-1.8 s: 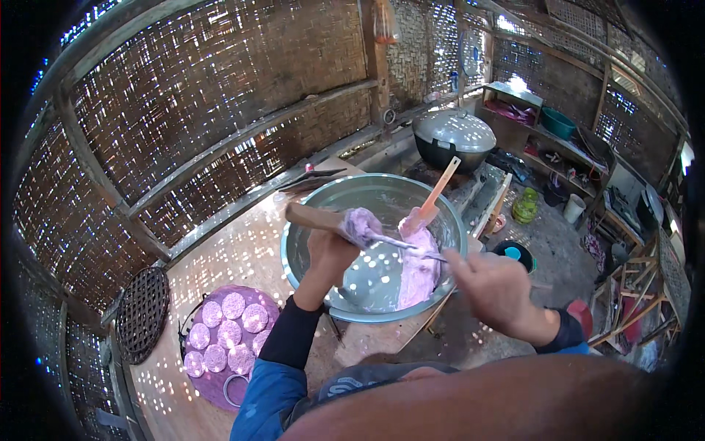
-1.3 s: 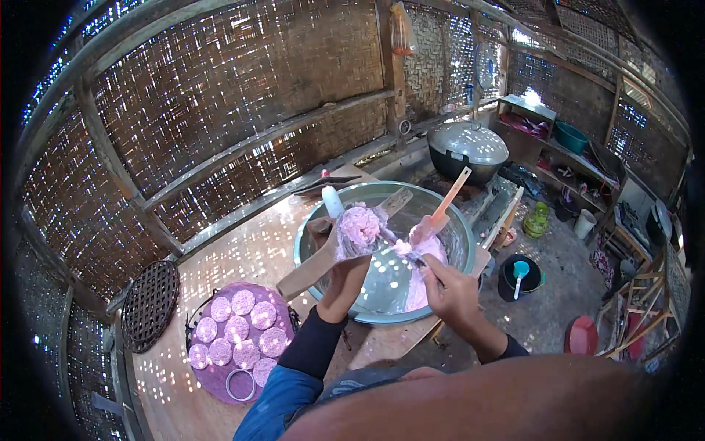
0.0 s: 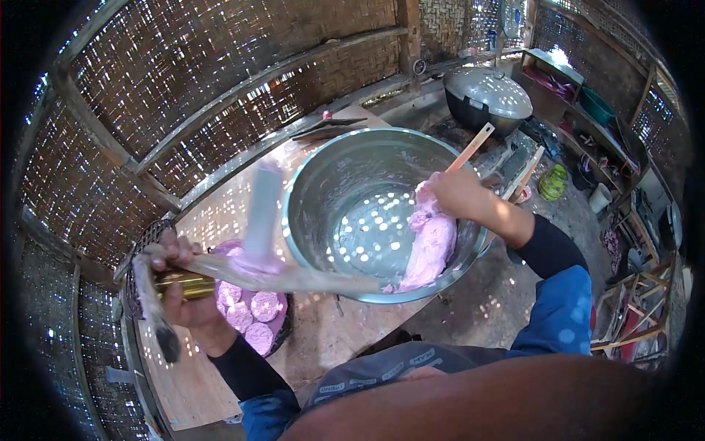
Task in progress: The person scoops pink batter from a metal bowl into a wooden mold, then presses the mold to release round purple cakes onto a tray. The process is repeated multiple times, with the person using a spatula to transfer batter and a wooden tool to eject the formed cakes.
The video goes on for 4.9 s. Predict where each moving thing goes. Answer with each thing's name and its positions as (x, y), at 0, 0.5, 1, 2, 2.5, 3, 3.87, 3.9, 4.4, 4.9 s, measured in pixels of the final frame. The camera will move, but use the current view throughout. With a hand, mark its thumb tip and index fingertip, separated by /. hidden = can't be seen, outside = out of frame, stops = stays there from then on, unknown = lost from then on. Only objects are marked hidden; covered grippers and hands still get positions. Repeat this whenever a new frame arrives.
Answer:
wooden press mold with brass barrel: (152, 292) (155, 311) (203, 344) (195, 343) (210, 348) (218, 349) (213, 350) (213, 350) (215, 340) (211, 330)
wooden plunger with white piston: (256, 272) (242, 348) (229, 328) (195, 322) (208, 329) (216, 329) (211, 336) (212, 336) (221, 328) (216, 314)
long metal spatula with wooden handle: (476, 187) (452, 202) stops
left hand: (180, 289)/(159, 266) (173, 320)/(166, 285) (221, 347)/(208, 333) (128, 332)/(141, 291) (157, 323)/(160, 318) (168, 326)/(175, 323) (166, 328)/(171, 327) (167, 329)/(173, 327) (172, 320)/(177, 315) (223, 348)/(213, 317)
right hand: (434, 198)/(435, 192) (257, 312)/(232, 330) (223, 346)/(220, 282) (236, 319)/(253, 334) (225, 319)/(251, 341) (225, 322)/(256, 340) (219, 333)/(263, 341) (218, 334)/(263, 342) (229, 328)/(273, 329) (223, 320)/(256, 334)

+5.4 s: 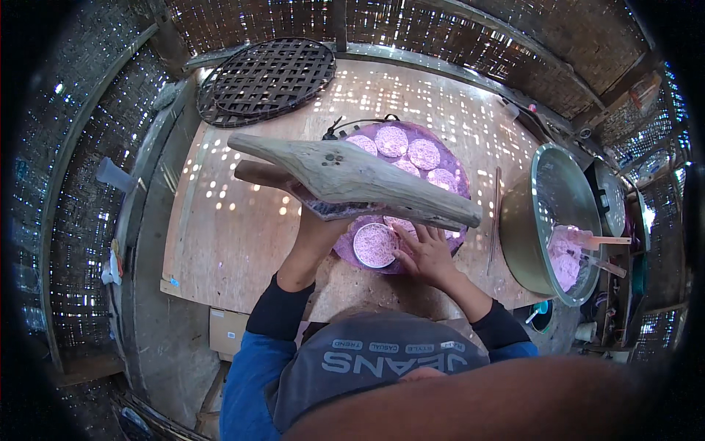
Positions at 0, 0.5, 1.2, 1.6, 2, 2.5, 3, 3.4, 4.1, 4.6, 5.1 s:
wooden press mold with brass barrel: (328, 205) (335, 203) (330, 198) (314, 195) (306, 194) (261, 196) (315, 190) (340, 196) (342, 207) (338, 195) (331, 192)
wooden plunger with white piston: (339, 169) (346, 169) (336, 164) (321, 162) (309, 159) (258, 162) (342, 165) (358, 178) (355, 187) (353, 177) (354, 177)
white ring mold: (376, 245) (376, 245) (375, 246) (376, 246) (377, 235) (335, 216) stops
left hand: (368, 206)/(353, 181) (377, 208)/(358, 177) (363, 203)/(347, 177) (350, 197)/(337, 176) (342, 194)/(326, 173) (298, 189)/(281, 170) (356, 202)/(335, 157) (240, 121)/(278, 114) (268, 148)/(275, 156) (267, 143)/(271, 155) (255, 181)/(281, 140)
right hand: (397, 252)/(398, 223) (401, 253)/(402, 232) (386, 271)/(385, 213) (384, 269)/(387, 209) (383, 262)/(397, 198) (345, 241)/(340, 180) (408, 190)/(386, 198) (390, 182)/(390, 222) (378, 181)/(398, 224) (372, 179)/(401, 206) (375, 173)/(399, 209)

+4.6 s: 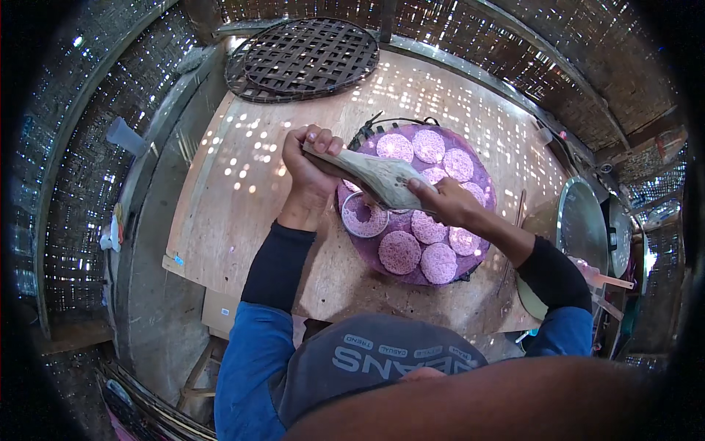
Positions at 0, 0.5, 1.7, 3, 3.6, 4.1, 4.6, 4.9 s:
wooden press mold with brass barrel: (372, 196) (364, 191) (452, 269) (544, 221) (446, 240) (460, 252) (467, 254) (473, 251)
wooden plunger with white piston: (391, 180) (391, 179) (591, 314) (571, 246) (497, 261) (503, 273) stops
left hand: (304, 128)/(307, 142) (291, 171)/(320, 128) (449, 292)/(457, 262) (553, 227)/(551, 200) (463, 239)/(460, 232) (473, 246)/(471, 232) (475, 252)/(476, 234) (484, 243)/(485, 221)
right hand: (411, 185)/(431, 215) (416, 180)/(429, 219) (583, 307)/(596, 275) (562, 273)/(554, 266) (549, 286)/(565, 262) (547, 291)/(558, 280) (556, 297)/(559, 293) (561, 290)/(559, 286)

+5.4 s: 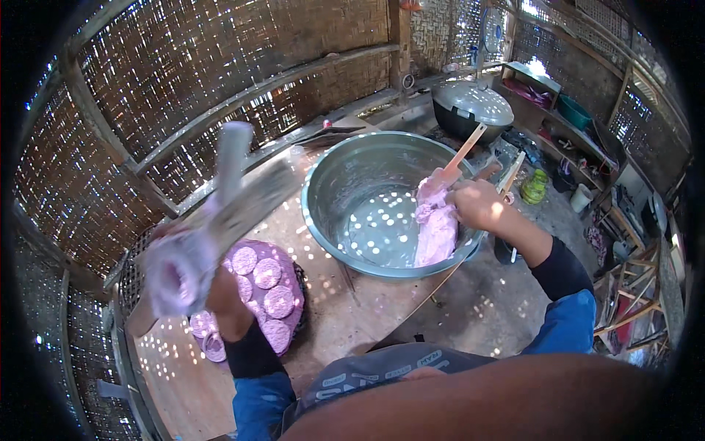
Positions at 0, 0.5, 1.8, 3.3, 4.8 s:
wooden press mold with brass barrel: (176, 276) (297, 220) (220, 236) (159, 318) (186, 329)
wooden plunger with white piston: (229, 215) (320, 188) (224, 214) (253, 295) (183, 310)
long metal spatula with wooden handle: (471, 183) (476, 184) (281, 267) (138, 334) (138, 334)
left hand: (199, 238)/(178, 235) (308, 200)/(294, 191) (226, 224)/(220, 225) (174, 313)/(170, 307) (131, 312)/(137, 314)
right hand: (455, 206)/(450, 196) (457, 194)/(458, 194) (338, 244)/(336, 226) (260, 272)/(237, 288) (198, 295)/(231, 318)

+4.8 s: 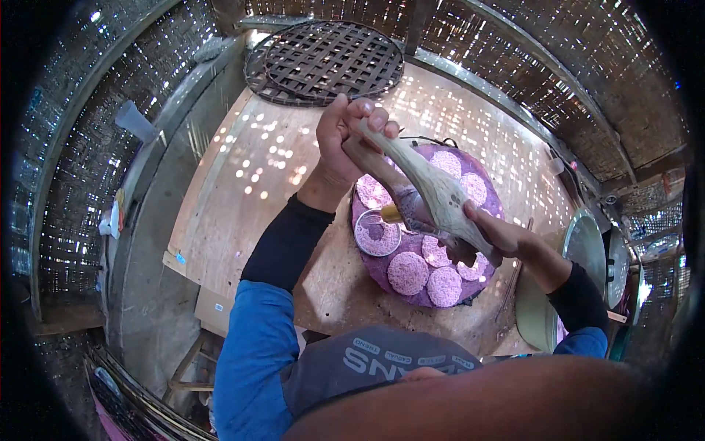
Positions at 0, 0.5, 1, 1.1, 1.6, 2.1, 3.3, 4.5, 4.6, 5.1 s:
wooden press mold with brass barrel: (410, 208) (394, 211) (395, 221) (394, 220) (402, 211) (346, 181) (269, 191) (256, 194) (254, 191) (246, 180)
wooden plunger with white piston: (438, 192) (416, 197) (416, 205) (414, 204) (429, 201) (380, 158) (273, 161) (243, 170) (245, 172) (247, 161)
white ring mold: (378, 233) (378, 233) (378, 233) (378, 233) (378, 233) (378, 233) (378, 233) (507, 288) (500, 309) (498, 314)
left hand: (336, 94)/(358, 113) (327, 113)/(334, 131) (320, 123)/(334, 139) (321, 120)/(333, 136) (309, 100)/(367, 97) (395, 203)/(382, 161) (307, 189)/(288, 167) (268, 195)/(266, 195) (261, 190)/(261, 198) (245, 177)/(253, 187)
right hand: (470, 201)/(448, 242) (443, 201)/(438, 244) (440, 204)/(439, 251) (441, 206)/(442, 251) (454, 211)/(446, 248) (450, 205)/(427, 201) (392, 218)/(386, 194) (497, 304)/(525, 262) (487, 320)/(520, 295) (489, 319)/(516, 316)

